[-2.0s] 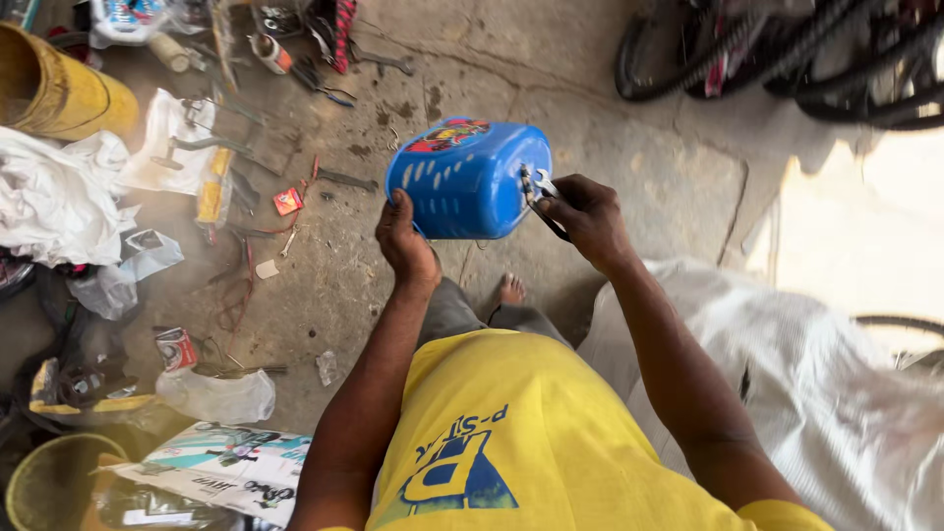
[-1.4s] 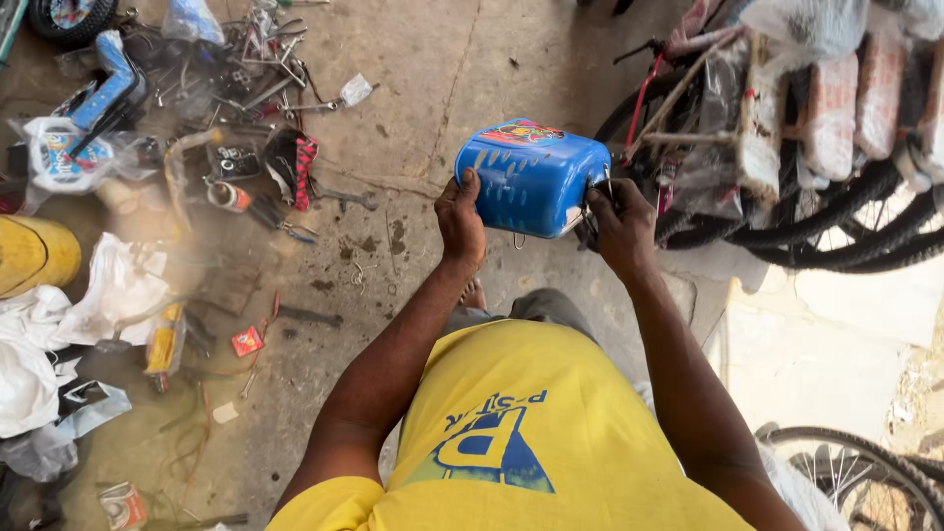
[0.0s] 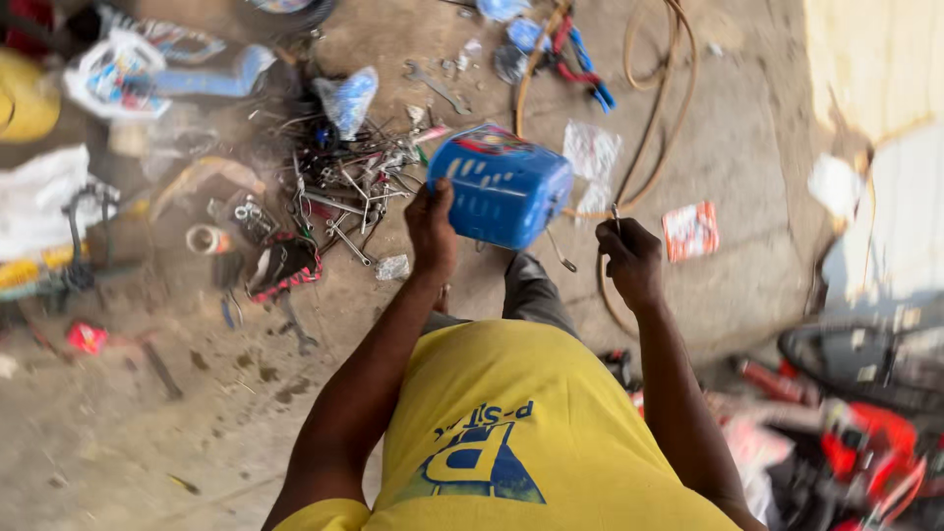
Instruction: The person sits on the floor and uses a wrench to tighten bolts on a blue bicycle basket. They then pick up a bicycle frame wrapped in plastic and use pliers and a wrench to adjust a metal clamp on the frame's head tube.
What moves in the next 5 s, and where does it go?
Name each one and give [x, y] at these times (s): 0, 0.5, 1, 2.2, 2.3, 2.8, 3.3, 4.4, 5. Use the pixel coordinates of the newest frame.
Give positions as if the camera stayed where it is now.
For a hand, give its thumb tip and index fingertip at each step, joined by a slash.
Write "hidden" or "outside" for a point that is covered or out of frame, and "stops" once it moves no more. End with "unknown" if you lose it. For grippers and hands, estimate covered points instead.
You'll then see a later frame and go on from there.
blue plastic bicycle basket: [500, 186] [319, 136] [239, 93] [337, 7] [357, 27] [423, 159] [428, 142] [388, 119] [405, 137]
small silver wrench: [617, 220] outside outside outside outside [404, 107] [412, 92] [366, 92] [389, 135]
left hand: [442, 188]/[457, 188] [289, 193]/[291, 179] [231, 181]/[216, 153] [413, 100]/[408, 90] [410, 112]/[404, 101] [419, 111]/[407, 105] [415, 98]/[411, 94] [397, 86]/[393, 86] [411, 123]/[412, 124]
right hand: [604, 229]/[602, 236] outside outside/[281, 15] outside [357, 18]/[357, 20] [413, 99]/[414, 102] [415, 83]/[414, 89] [358, 84]/[362, 92] [388, 132]/[388, 138]

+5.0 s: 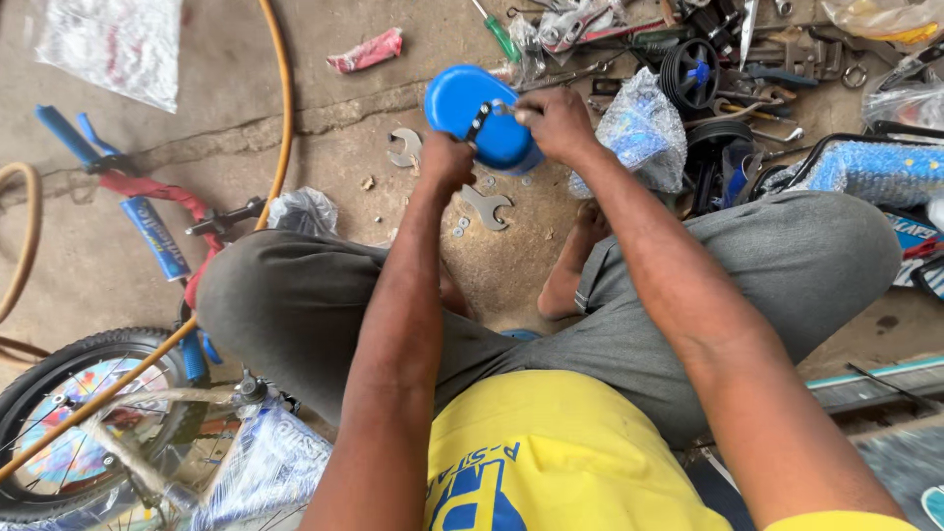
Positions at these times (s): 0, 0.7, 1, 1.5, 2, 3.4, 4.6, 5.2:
small silver wrench: [515, 111] [514, 105] [500, 101] [504, 128] [511, 107] [516, 88] [523, 104] [526, 121]
left hand: [469, 145]/[467, 147] [463, 126]/[467, 115] [468, 126]/[471, 121] [473, 125]/[469, 118] [475, 139]/[465, 117] [486, 117]/[469, 92] [493, 128]/[472, 107] [482, 111]/[479, 103]
right hand: [517, 116]/[518, 105] [518, 111]/[515, 101] [512, 89]/[505, 86] [507, 133]/[508, 136] [520, 105]/[523, 98] [513, 64]/[518, 53] [528, 112]/[527, 104] [528, 124]/[533, 123]

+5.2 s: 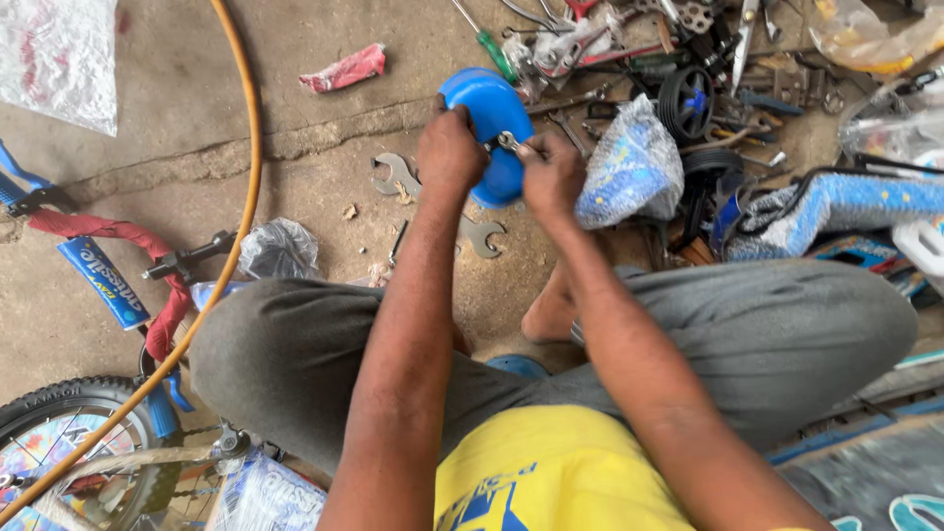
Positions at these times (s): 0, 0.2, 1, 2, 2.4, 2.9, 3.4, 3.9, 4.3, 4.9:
blue plastic bicycle basket: [488, 133] [489, 134] [501, 140] [502, 142] [511, 138] [509, 106] [512, 109] [510, 108] [524, 103] [553, 69]
small silver wrench: [516, 146] [516, 141] [497, 169] [530, 158] [509, 173] [555, 136] [547, 123] [535, 129] [594, 153] [654, 54]
left hand: [471, 134]/[467, 126] [470, 143]/[465, 128] [476, 159]/[478, 90] [485, 161]/[486, 150] [486, 146]/[493, 146] [485, 135]/[484, 129] [504, 140]/[493, 133] [503, 140]/[494, 132] [514, 128]/[506, 120] [544, 188]/[552, 151]
right hand: [519, 150]/[524, 148] [521, 145]/[526, 140] [498, 188]/[494, 181] [544, 158]/[550, 151] [504, 227]/[490, 209] [575, 168]/[566, 135] [572, 122]/[574, 125] [542, 131]/[546, 133] [595, 144]/[584, 148] [682, 9]/[661, 28]

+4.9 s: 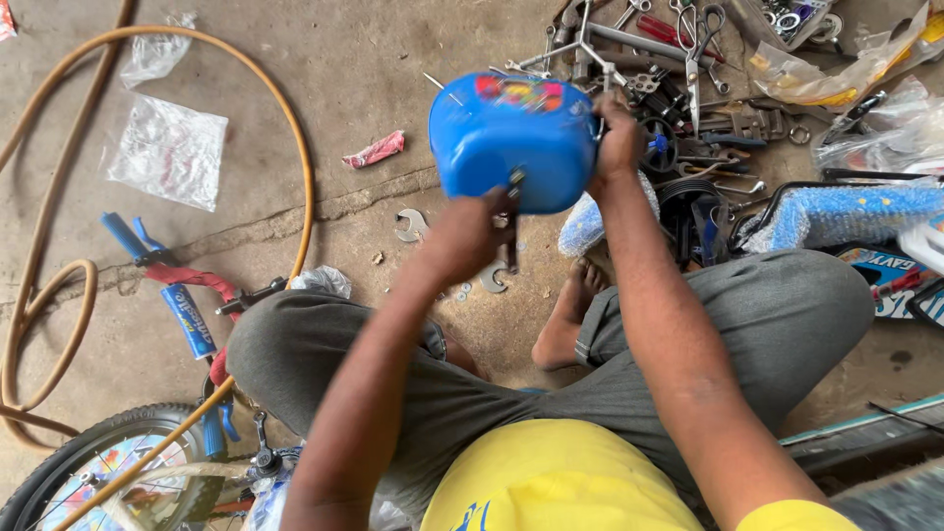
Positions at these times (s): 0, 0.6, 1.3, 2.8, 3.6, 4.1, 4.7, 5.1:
blue plastic bicycle basket: [515, 142] [471, 161] [516, 176] [505, 206] [511, 204] [511, 202] [513, 186] [513, 192]
small silver wrench: [602, 125] [564, 129] [512, 133] [530, 203] [531, 193] [533, 205] [538, 213] [531, 193]
left hand: [512, 225]/[515, 197] [409, 116]/[418, 148] [464, 179]/[449, 143] [505, 181]/[498, 177] [511, 173]/[503, 170] [510, 176]/[504, 169] [498, 170]/[493, 168] [507, 172]/[499, 170]
right hand: [615, 91]/[602, 106] [568, 28]/[566, 26] [506, 92]/[502, 106] [536, 198]/[540, 193] [539, 192]/[541, 186] [538, 209]/[537, 201] [539, 210]/[533, 200] [534, 190]/[540, 181]

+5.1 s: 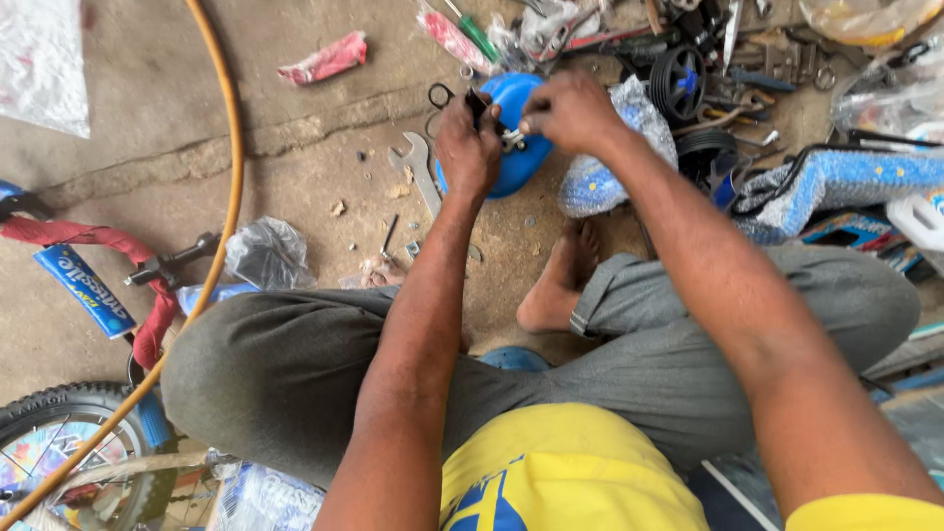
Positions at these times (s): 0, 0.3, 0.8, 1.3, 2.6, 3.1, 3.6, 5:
blue plastic bicycle basket: [499, 134] [502, 134] [505, 136] [507, 130] [485, 122] [454, 140] [457, 140] [462, 127]
small silver wrench: [518, 134] [520, 120] [531, 141] [522, 151] [514, 124] [480, 132] stops
left hand: [494, 108]/[483, 103] [496, 106]/[485, 101] [501, 112]/[491, 108] [492, 105]/[481, 101] [481, 87]/[478, 76] [452, 86]/[429, 89] [462, 95]/[440, 96] [467, 99]/[441, 83]
right hand: [523, 131]/[530, 119] [525, 112]/[526, 99] [543, 134]/[542, 132] [528, 158]/[530, 155] [510, 108]/[506, 101] [476, 125]/[475, 122] [473, 137]/[468, 125] [488, 127]/[486, 118]

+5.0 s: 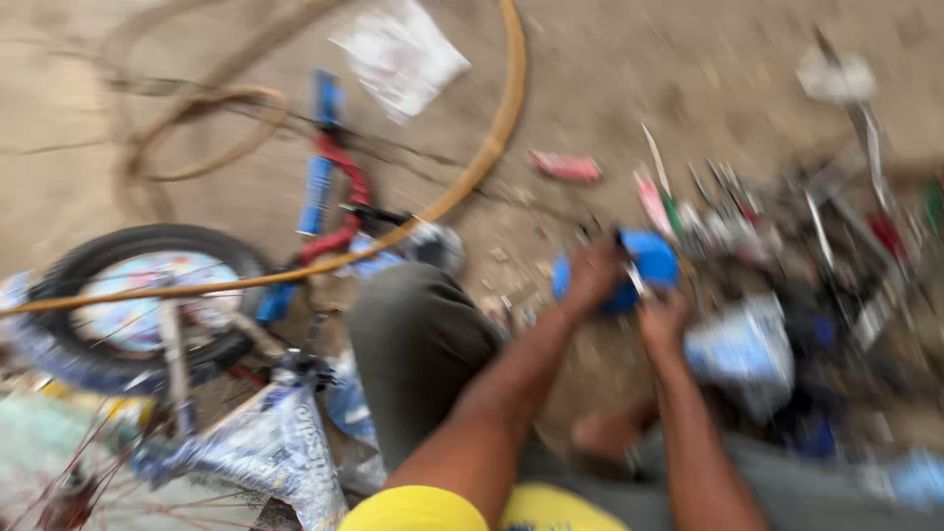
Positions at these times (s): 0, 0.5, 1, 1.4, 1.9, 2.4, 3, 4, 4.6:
blue plastic bicycle basket: [617, 270] [619, 281] [615, 280] [612, 265] [548, 152] [609, 209] [684, 195] [512, 101] [509, 143]
small silver wrench: [637, 282] [638, 284] [631, 293] [642, 271] hidden hidden hidden [638, 103] [632, 173]
left hand: [634, 254]/[620, 234] [629, 262]/[611, 252] [617, 264]/[607, 253] [636, 239]/[622, 230] [582, 166]/[559, 151] [636, 258]/[613, 238] [534, 196]/[493, 133] [483, 201]/[476, 158] [436, 175]/[479, 181]
right hand: [641, 280]/[642, 274] [647, 287]/[653, 282] [637, 293]/[645, 296] [642, 269]/[642, 269] [630, 149]/[605, 126] [643, 155]/[617, 134] [744, 82]/[721, 77] [616, 118]/[611, 114] [634, 185]/[631, 202]

